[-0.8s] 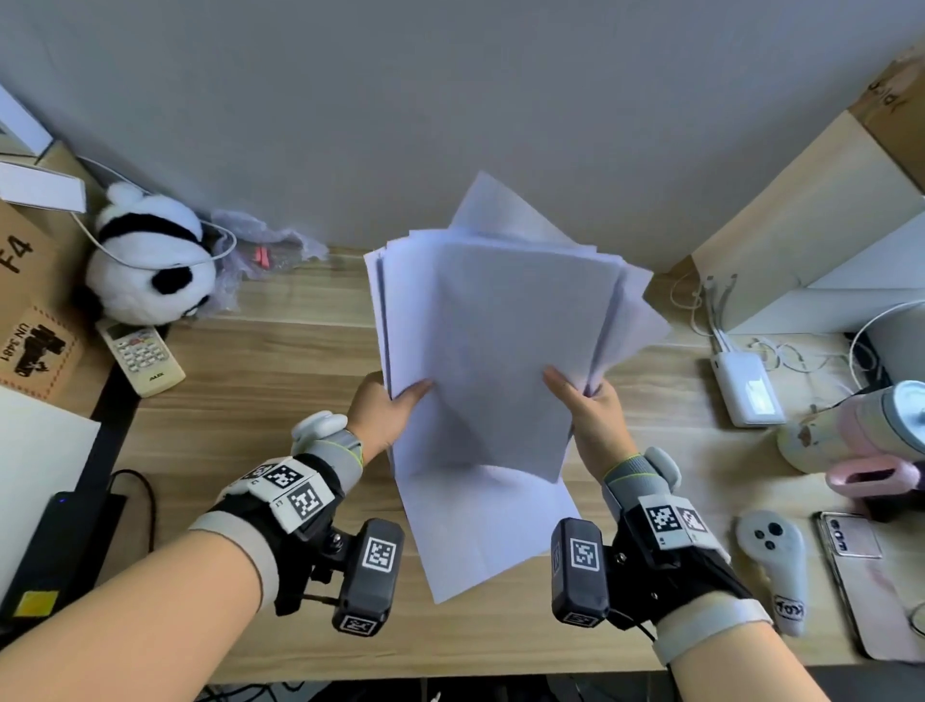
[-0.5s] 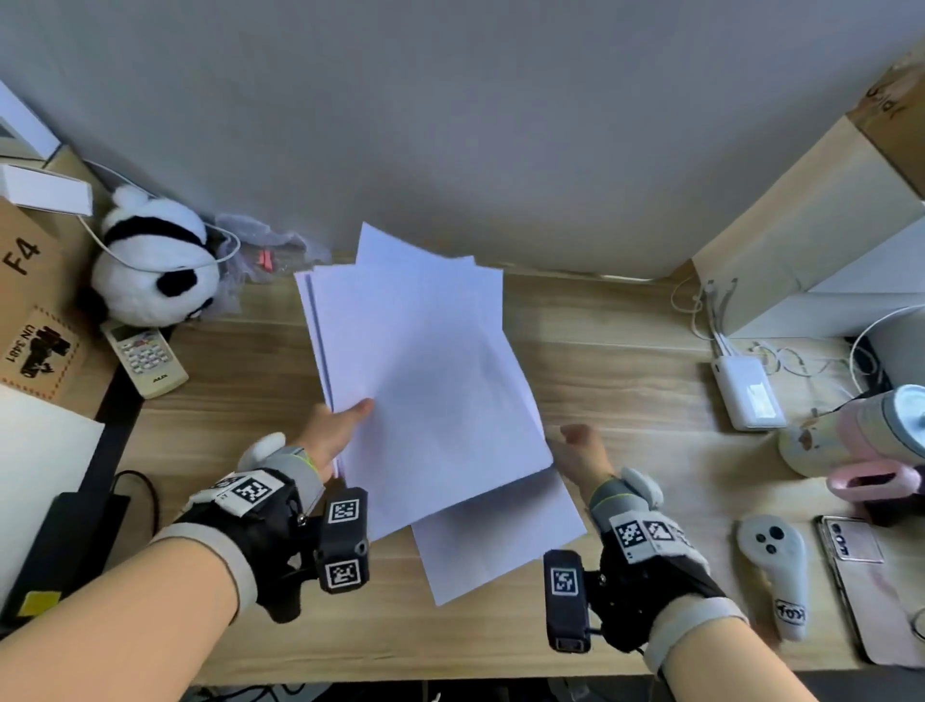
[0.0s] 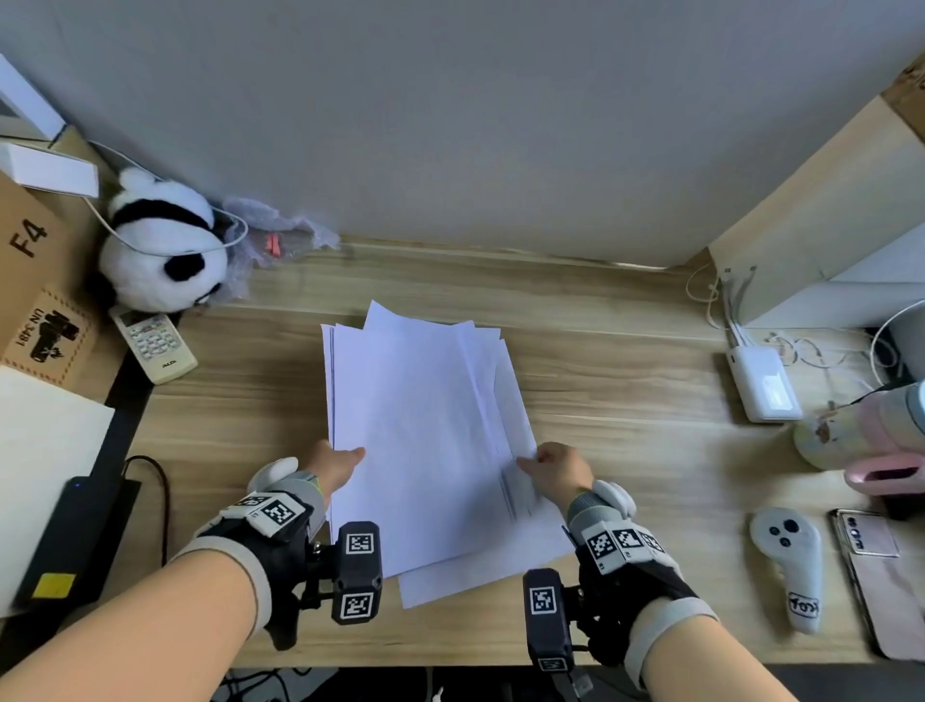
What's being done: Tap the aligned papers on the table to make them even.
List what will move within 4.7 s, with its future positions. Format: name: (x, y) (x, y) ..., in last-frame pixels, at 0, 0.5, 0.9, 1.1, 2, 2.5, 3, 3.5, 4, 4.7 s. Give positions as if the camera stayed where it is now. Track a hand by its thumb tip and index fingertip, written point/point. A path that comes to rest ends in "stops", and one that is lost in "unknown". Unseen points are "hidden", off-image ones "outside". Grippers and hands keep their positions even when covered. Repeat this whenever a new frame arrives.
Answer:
stack of white papers: (419, 441) (438, 452) (437, 468) (441, 451) (486, 383) (508, 350) (507, 355) (517, 361) (511, 354) (508, 347)
single white paper sheet: (499, 550) (606, 321) (463, 398) (448, 450) hidden hidden hidden hidden hidden hidden
left hand: (362, 448)/(322, 447) (380, 457)/(343, 447) (367, 401)/(360, 424) (364, 387)/(376, 415) (444, 388)/(404, 388) (448, 381)/(430, 358) (443, 395)/(435, 370) (455, 396)/(447, 375) (459, 365)/(444, 350) (454, 359)/(445, 335)
right hand: (521, 462)/(538, 473) (667, 321)/(660, 319) (552, 391)/(552, 392) (527, 436)/(517, 436) (533, 400)/(537, 393) (555, 372)/(564, 357) (565, 381)/(570, 352) (562, 379)/(567, 359) (561, 354)/(569, 355) (556, 346)/(562, 349)

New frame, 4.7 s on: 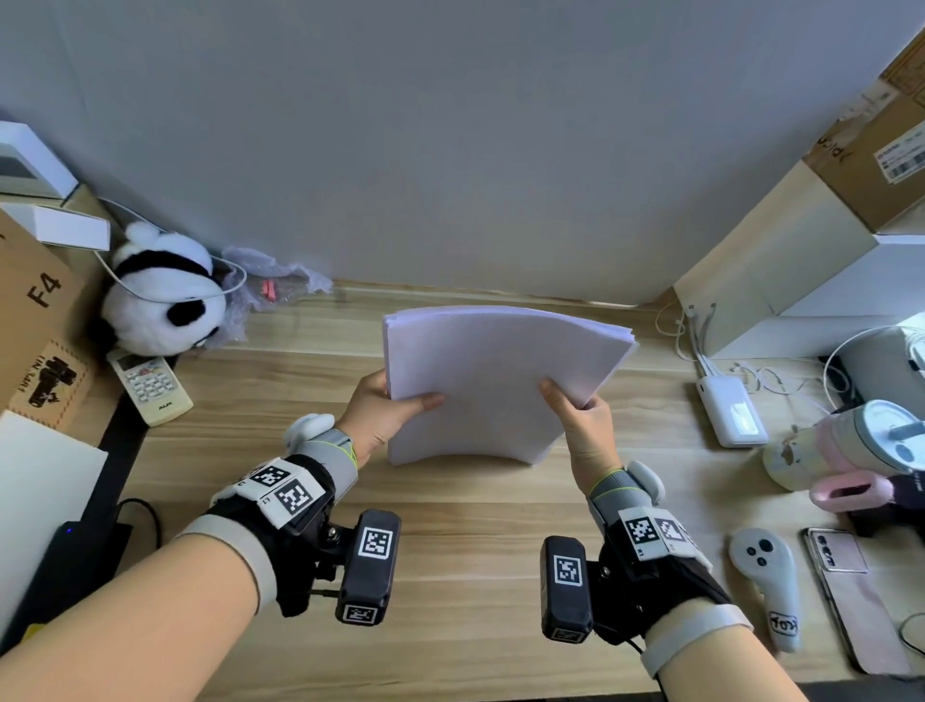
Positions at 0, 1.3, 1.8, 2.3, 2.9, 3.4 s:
stack of white papers: (494, 382) (483, 379) (484, 384) (485, 381) (486, 391) (470, 397)
left hand: (444, 394)/(435, 372) (413, 277)/(389, 333) (420, 284)/(389, 348) (456, 340)/(448, 332) (439, 402)/(434, 386) (413, 406)/(416, 402)
right hand: (538, 380)/(543, 383) (590, 311)/(601, 363) (596, 310)/(617, 362) (597, 308)/(574, 348) (523, 395)/(532, 381) (527, 398)/(518, 404)

